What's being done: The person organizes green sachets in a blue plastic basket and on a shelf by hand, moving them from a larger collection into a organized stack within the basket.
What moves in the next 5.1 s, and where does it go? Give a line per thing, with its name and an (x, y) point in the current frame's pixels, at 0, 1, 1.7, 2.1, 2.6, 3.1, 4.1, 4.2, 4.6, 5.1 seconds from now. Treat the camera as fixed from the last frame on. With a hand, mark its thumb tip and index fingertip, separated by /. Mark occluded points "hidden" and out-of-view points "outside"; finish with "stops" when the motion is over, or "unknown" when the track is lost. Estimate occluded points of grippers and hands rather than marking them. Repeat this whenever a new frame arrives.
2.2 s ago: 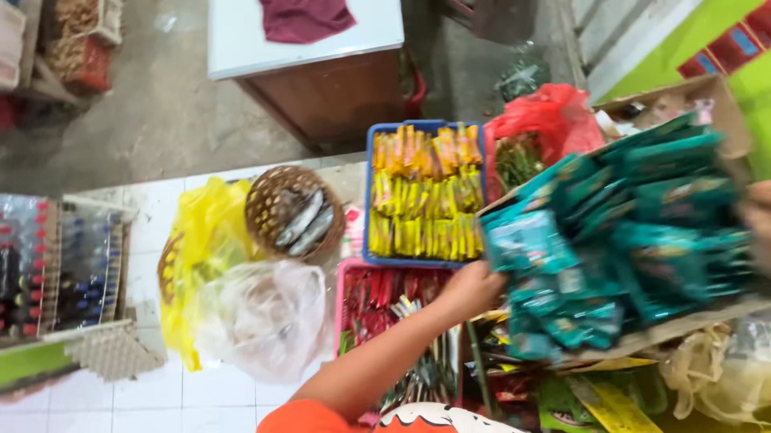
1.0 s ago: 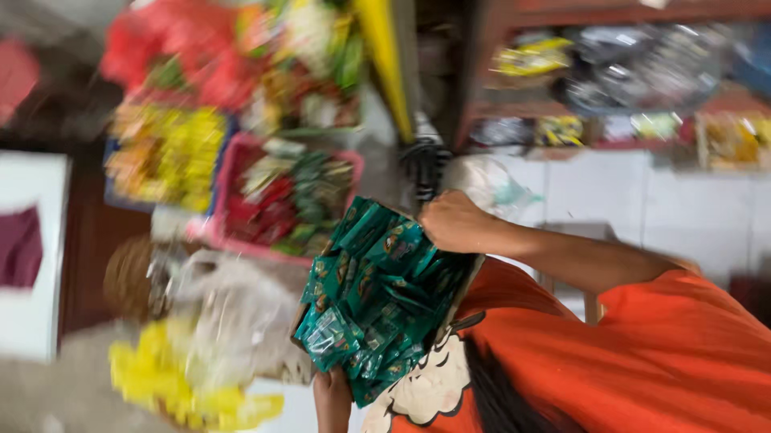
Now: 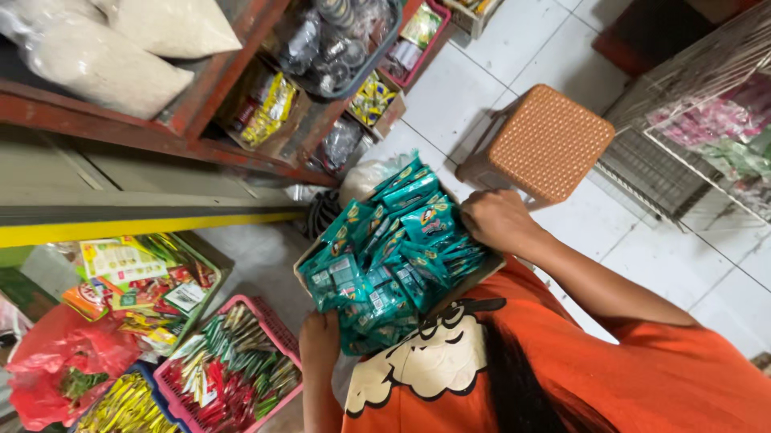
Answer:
cardboard box of green sachets: (395, 259) (407, 190) (400, 159) (421, 143) (432, 140) (432, 138) (416, 112) (417, 116) (415, 127) (402, 134)
left hand: (331, 310)/(331, 321) (346, 233)/(351, 238) (371, 228)/(375, 228) (388, 215)/(387, 209) (393, 205)/(390, 209) (375, 193)/(371, 198) (354, 159)/(355, 174) (359, 165)/(358, 177) (363, 169)/(363, 175) (341, 169)/(342, 171)
right hand: (463, 217)/(471, 219) (475, 142)/(486, 139) (445, 87)/(454, 85) (468, 58)/(481, 58) (492, 68)/(503, 68) (503, 87)/(508, 85) (499, 69)/(497, 61) (492, 66)/(491, 60) (473, 80)/(482, 79) (465, 105)/(473, 105)

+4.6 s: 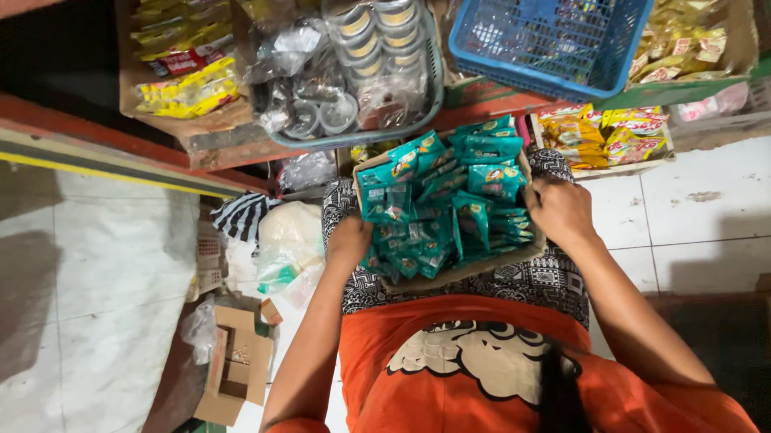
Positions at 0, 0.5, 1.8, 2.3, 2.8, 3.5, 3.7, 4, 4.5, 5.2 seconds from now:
cardboard box of green sachets: (446, 207) (433, 208) (487, 183) (471, 190) (417, 198) (418, 189) stops
blue plastic basket: (548, 30) (548, 30) (548, 30) (548, 30) (548, 30) (548, 30) (548, 30) (548, 30) (548, 30) (568, 32)
left hand: (368, 224)/(363, 229) (349, 214)/(348, 216) (399, 191)/(395, 193) (383, 208)/(380, 200) (334, 217)/(335, 213) (357, 198)/(331, 176) (354, 193)/(331, 171) (355, 194)/(333, 172) (359, 200)/(333, 176) (361, 194)/(332, 171)
right hand: (527, 190)/(533, 193) (509, 209)/(515, 213) (581, 182)/(584, 186) (567, 186)/(572, 193) (509, 189)/(513, 190) (502, 175)/(507, 180) (499, 177)/(505, 183) (500, 184)/(506, 190) (506, 181)/(513, 187) (579, 111)/(567, 99)

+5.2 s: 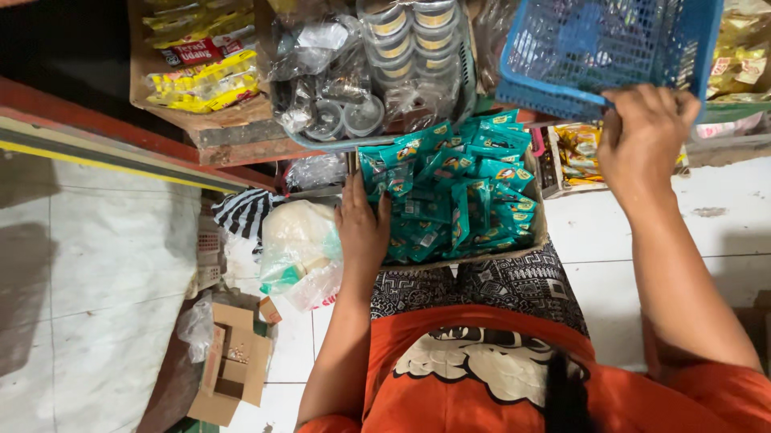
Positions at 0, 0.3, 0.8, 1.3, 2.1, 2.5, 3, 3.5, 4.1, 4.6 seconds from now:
blue plastic basket: (608, 42) (567, 65) (579, 80) (432, 156) (321, 208) (321, 195) (394, 229) (416, 229) (413, 226) (392, 240)
bunch of green sachets: hidden hidden hidden hidden hidden (496, 132) (520, 109) (347, 153) (347, 165) (353, 202)
left hand: (385, 198)/(356, 173) (387, 200)/(360, 174) (392, 208)/(378, 180) (378, 265)/(358, 193) (274, 293)/(278, 263) (276, 284)/(266, 250) (322, 305)/(319, 260) (352, 293)/(344, 249) (355, 287)/(343, 243) (336, 254)/(291, 213)
right hand: (620, 125)/(609, 111) (610, 148)/(600, 144) (637, 173)/(634, 165) (524, 270)/(515, 269) (497, 153)/(497, 124) (497, 154)/(501, 131) (533, 108)/(540, 99) (356, 151)/(351, 135) (366, 176)/(327, 135) (361, 193)/(358, 174)

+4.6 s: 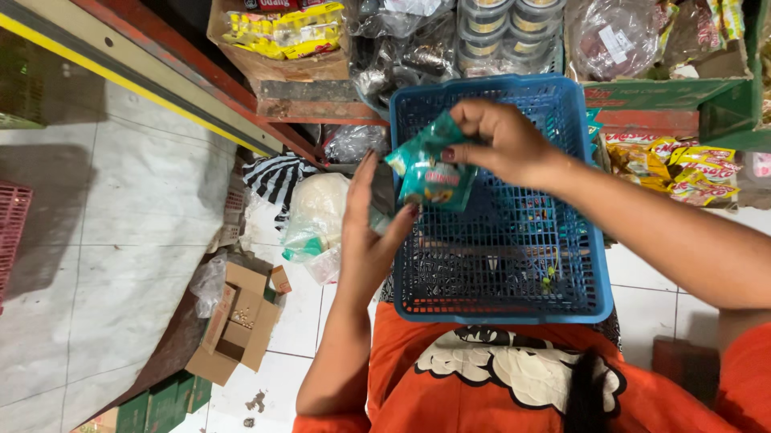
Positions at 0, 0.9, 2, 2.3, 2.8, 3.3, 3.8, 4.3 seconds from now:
blue plastic basket: (499, 201) (499, 201) (499, 201) (472, 201) (474, 231) (484, 224) (486, 224) (450, 227)
bunch of green sachets: (434, 166) (477, 165) (470, 213) (471, 231) (479, 230) (435, 152) (415, 137) (402, 141)
left hand: (410, 212)/(378, 160) (442, 199)/(448, 171) (429, 193)/(402, 167) (385, 201)/(361, 157) (391, 220)/(370, 171) (397, 212)/(378, 163) (395, 216)/(379, 164) (360, 218)/(352, 173)
right hand: (446, 158)/(446, 138) (507, 167)/(506, 142) (475, 220)/(485, 200) (491, 238)/(481, 221) (498, 238)/(477, 216) (456, 159)/(450, 139) (440, 129)/(425, 114) (617, 120)/(607, 103)

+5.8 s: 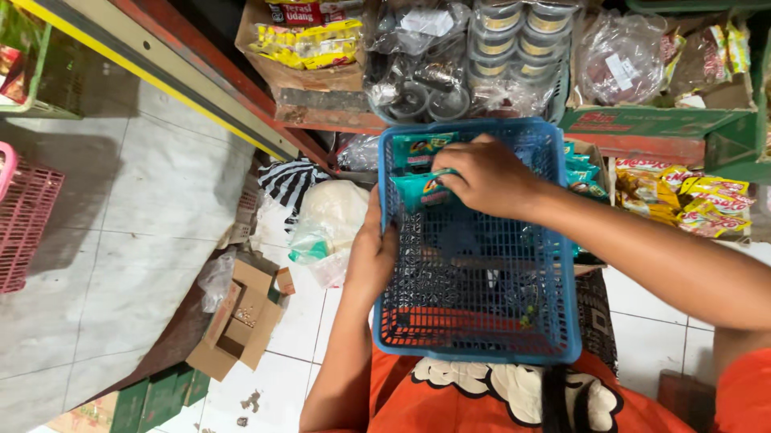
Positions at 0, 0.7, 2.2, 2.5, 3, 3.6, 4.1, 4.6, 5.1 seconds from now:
blue plastic basket: (477, 241) (482, 242) (460, 237) (468, 238) (499, 249) (518, 250) stops
bunch of green sachets: (422, 190) (416, 164) (419, 162) (425, 162) (451, 166) (453, 148) hidden hidden hidden
bunch of green sachets: hidden hidden hidden (592, 179) (521, 189) (455, 207) (463, 205) (463, 204) (455, 208)
left hand: (390, 227)/(380, 179) (396, 227)/(390, 179) (378, 221)/(374, 181) (385, 222)/(378, 180) (411, 228)/(412, 180) (418, 235)/(403, 181) (474, 231)/(477, 178) (445, 239)/(442, 187) (452, 229)/(446, 181)
right hand: (443, 179)/(442, 174) (436, 183)/(409, 173) (577, 203)/(572, 181) (601, 190)/(605, 172) (555, 196)/(558, 172) (462, 190)/(447, 163) (473, 183)/(456, 165) (471, 187)/(454, 164) (462, 188)/(449, 164)

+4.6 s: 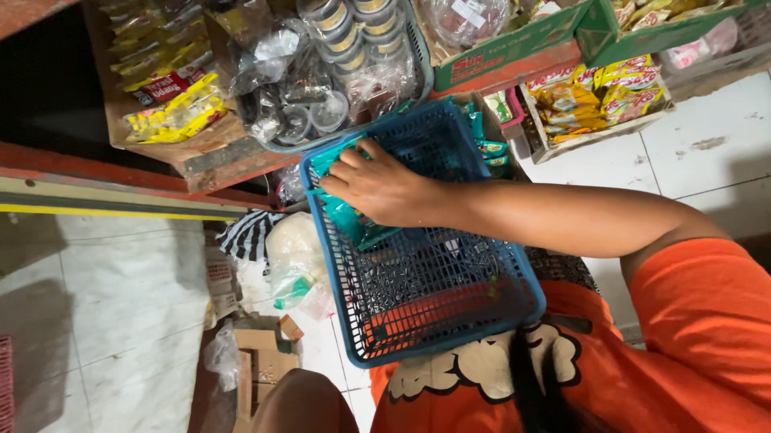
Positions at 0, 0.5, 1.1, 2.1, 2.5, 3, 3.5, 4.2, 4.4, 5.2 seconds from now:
blue plastic basket: (422, 233) (422, 233) (428, 233) (439, 226) (437, 228) (383, 253) (384, 252) (407, 233) (409, 229) (419, 227)
bunch of green sachets: (355, 216) (349, 224) (354, 232) (344, 221) (337, 211) (318, 219) (322, 215) (327, 218) (319, 218) (318, 212)
bunch of green sachets: hidden hidden hidden hidden hidden hidden hidden (374, 192) (326, 243) (330, 239)
left hand: (333, 268)/(299, 226) (336, 255)/(301, 219) (327, 234)/(301, 201) (339, 235)/(332, 205) (337, 238)/(330, 206) (296, 259)/(297, 229) (299, 256)/(298, 229) (311, 258)/(303, 227) (312, 257)/(302, 222) (319, 255)/(308, 223)
right hand: (354, 198)/(328, 185) (347, 202)/(323, 187) (358, 230)/(316, 175) (373, 237)/(315, 198) (348, 215)/(308, 190) (468, 148)/(455, 118) (497, 172)/(470, 147) (397, 194)/(400, 181) (345, 241)/(347, 237) (341, 234)/(335, 221)

